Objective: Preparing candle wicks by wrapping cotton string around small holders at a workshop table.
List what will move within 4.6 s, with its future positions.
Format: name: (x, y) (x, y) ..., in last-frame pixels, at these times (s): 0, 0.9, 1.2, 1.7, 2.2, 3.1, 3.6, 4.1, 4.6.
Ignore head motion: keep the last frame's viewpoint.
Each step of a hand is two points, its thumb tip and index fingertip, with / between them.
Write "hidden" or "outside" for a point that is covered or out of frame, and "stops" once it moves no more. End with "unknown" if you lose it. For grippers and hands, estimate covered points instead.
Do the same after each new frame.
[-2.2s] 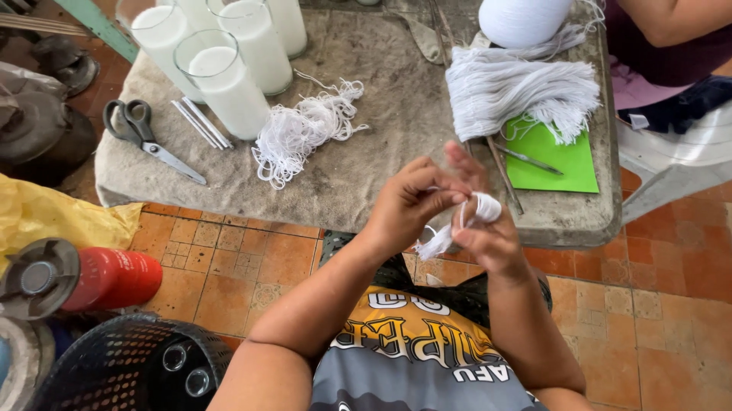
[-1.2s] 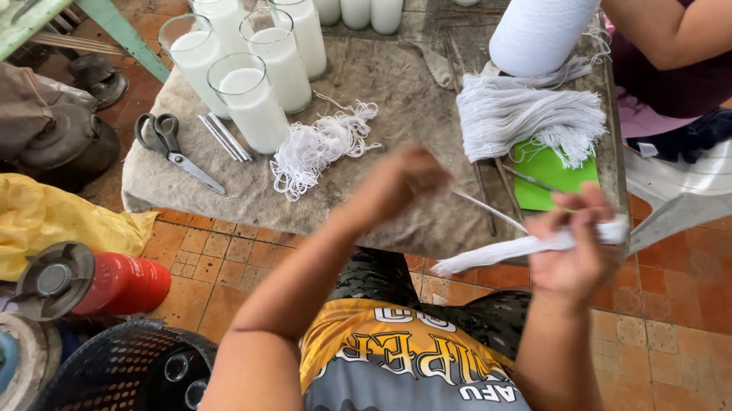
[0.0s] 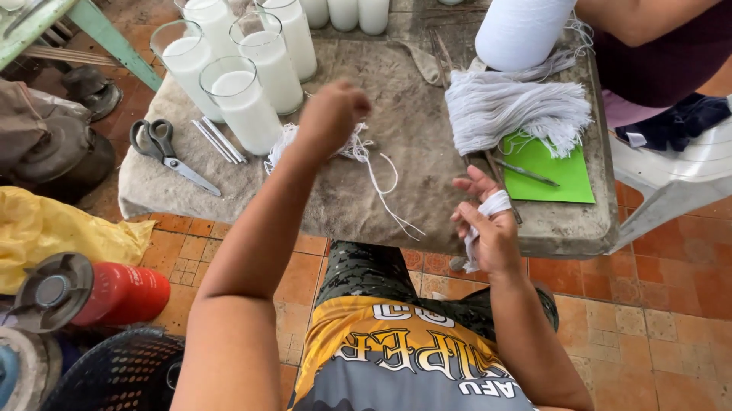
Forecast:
bundle of folded white wicks: (486, 215) (439, 221) (449, 213) (498, 203) (429, 175) (643, 253) (484, 228) (502, 219) (523, 223)
single white cotton string: (383, 194) (389, 205) (396, 197) (397, 163) (403, 157) (516, 192) (460, 166) (422, 188) (457, 189)
left hand: (367, 115)/(368, 112) (376, 194)/(381, 184) (378, 185)/(375, 182) (386, 140)/(383, 136) (393, 138)/(391, 134) (299, 97)/(299, 97) (454, 229)/(468, 203) (348, 155)/(343, 155) (409, 181)/(408, 192)
right hand: (463, 206)/(469, 171) (411, 234)/(423, 224) (424, 225)/(429, 227) (468, 185)/(467, 178) (401, 185)/(403, 179) (705, 221)/(695, 217) (453, 226)/(489, 168) (472, 223)/(471, 215) (505, 197)/(507, 199)

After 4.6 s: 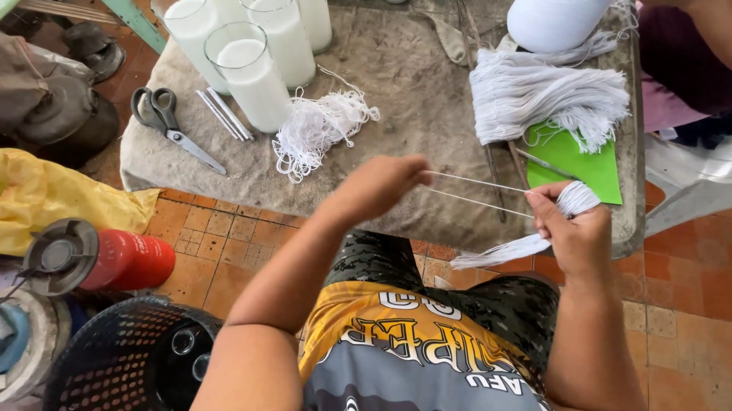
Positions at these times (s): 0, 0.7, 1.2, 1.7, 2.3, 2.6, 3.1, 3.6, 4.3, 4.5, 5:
bundle of folded white wicks: (549, 226) (565, 224) (561, 205) (575, 214) (517, 194) (465, 227) (493, 201) (493, 208) (466, 223) (538, 199) (622, 238)
single white cotton string: (480, 185) (467, 184) (457, 189) (472, 164) (463, 180) (469, 213) (462, 178) (461, 181) hidden hidden hidden
left hand: (430, 173)/(428, 185) (393, 164)/(386, 165) (377, 176)/(369, 173) (374, 162)/(369, 163) (462, 186)/(460, 182) (471, 205)/(471, 199) (454, 180)/(456, 175) (457, 184)/(455, 178) (467, 195)/(464, 190) (463, 220)/(466, 223) (351, 77)/(348, 87)
right hand: (533, 196)/(533, 199) (543, 192)/(544, 194) (524, 195)/(527, 196) (582, 168)/(588, 171) (466, 178)/(469, 178) (458, 190)/(453, 194) (471, 180)/(470, 180) (470, 186)/(469, 184) (444, 246)/(440, 231) (539, 171)/(600, 111) (720, 237)/(703, 268)

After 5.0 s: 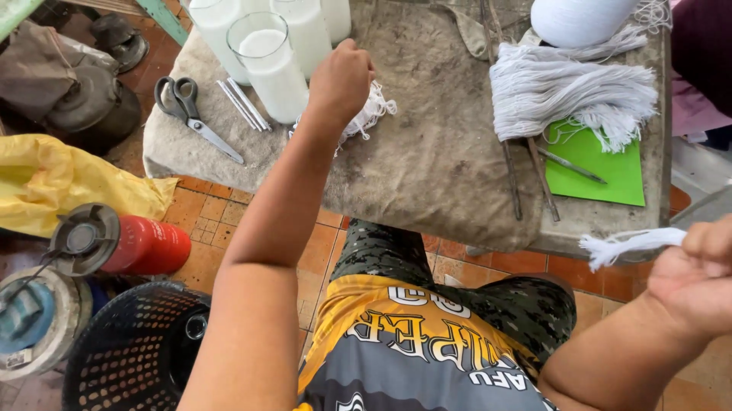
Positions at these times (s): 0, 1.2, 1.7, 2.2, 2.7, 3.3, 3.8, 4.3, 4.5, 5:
bundle of folded white wicks: (646, 240) (582, 210) (490, 195) (608, 221) (655, 191) (545, 168) (572, 202) (564, 204) (559, 176) (547, 162)
single white cotton string: hidden hidden (442, 154) (495, 156) (528, 198) (503, 194) (485, 191) (495, 168) (468, 130) (459, 146)
left hand: (371, 70)/(368, 80) (416, 47)/(408, 55) (409, 67)/(408, 76) (370, 129)/(367, 144) (424, 167)/(429, 158) (512, 191)/(530, 144) (353, 128)/(359, 128) (455, 157)/(449, 159) (435, 138)/(428, 142) (386, 165)/(382, 171)
right hand: outside (581, 187)/(584, 157) (461, 181)/(459, 178) (651, 159)/(672, 166) (619, 157)/(627, 162) (498, 155)/(500, 158) (550, 184)/(550, 194) (560, 160)/(563, 164) (581, 108)/(576, 115) (568, 97)/(567, 102)

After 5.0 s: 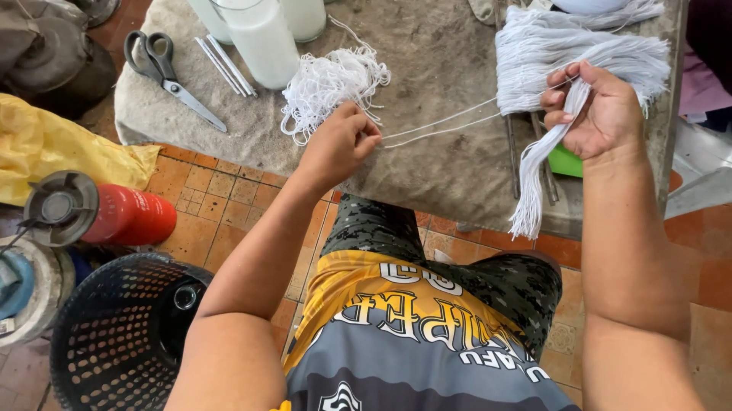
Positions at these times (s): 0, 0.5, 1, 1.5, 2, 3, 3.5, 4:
bundle of folded white wicks: (549, 139) (567, 147) (530, 153) (494, 177) (520, 159) (476, 155) (570, 123) (521, 117)
single white cotton string: (457, 120) (467, 117) (386, 134) (458, 156) (477, 137) hidden hidden hidden
left hand: (379, 138)/(374, 145) (386, 143)/(379, 140) (486, 143)/(497, 112) (484, 168)/(486, 164) (467, 137)/(469, 131) (466, 134)/(463, 123) (349, 78)/(353, 72) (368, 64)/(363, 59)
right hand: (578, 69)/(576, 74) (617, 70)/(613, 76) (467, 144)/(483, 144) (489, 148)/(483, 168) (481, 142)/(480, 144) (470, 152)/(474, 96) (656, 75)/outside (481, 108)/(473, 101)

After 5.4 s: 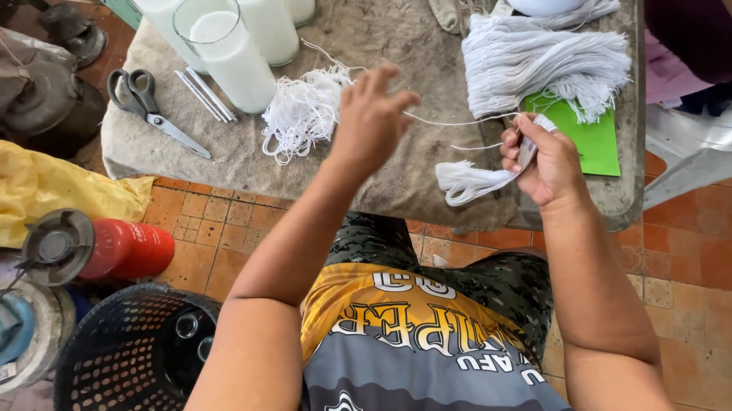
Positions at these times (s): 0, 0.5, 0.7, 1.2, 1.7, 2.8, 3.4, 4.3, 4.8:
bundle of folded white wicks: (509, 169) (524, 197) (527, 210) (530, 204) (542, 211) (528, 220) (561, 166) (454, 169) (495, 143)
single white cotton string: (457, 122) (462, 123) (459, 139) (475, 135) (459, 163) (462, 165) (452, 150) (425, 150) (449, 138)
left hand: (411, 119)/(415, 105) (441, 151)/(436, 147) (432, 144)/(430, 150) (468, 164)/(463, 165) (379, 156)/(385, 158) (381, 156)/(376, 157) (394, 119)/(399, 108) (451, 160)/(454, 157) (444, 142)/(441, 138)
right hand: (518, 121)/(525, 123) (532, 158)/(527, 158) (534, 175)/(538, 175) (536, 167)/(537, 165) (552, 173)/(554, 173) (557, 179)/(558, 179) (526, 140)/(551, 133) (446, 151)/(445, 153) (457, 126)/(457, 127)

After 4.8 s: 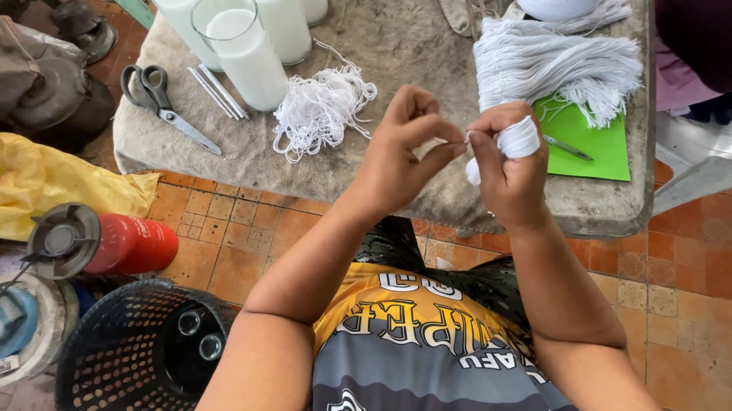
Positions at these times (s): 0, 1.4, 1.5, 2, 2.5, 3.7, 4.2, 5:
bundle of folded white wicks: (512, 143) (580, 173) (596, 178) (460, 121) (436, 124) (476, 158) (551, 196) (552, 198)
single white cotton string: (467, 137) (525, 164) (568, 165) hidden hidden hidden hidden hidden
single white cotton string: hidden hidden hidden hidden hidden (419, 111) (495, 135) (510, 143)
left hand: (462, 141)/(459, 137) (357, 122)/(362, 122) (312, 112)/(301, 112) (347, 87)/(340, 99) (325, 118)/(307, 126) (369, 109)/(349, 128) (363, 90)/(352, 88) (422, 140)/(418, 135)
right hand: (475, 125)/(475, 126) (696, 134)/(696, 157) (686, 141)/(693, 170) (422, 125)/(413, 94) (395, 117)/(395, 96) (477, 110)/(481, 115) (588, 141)/(583, 147) (613, 137)/(606, 138)

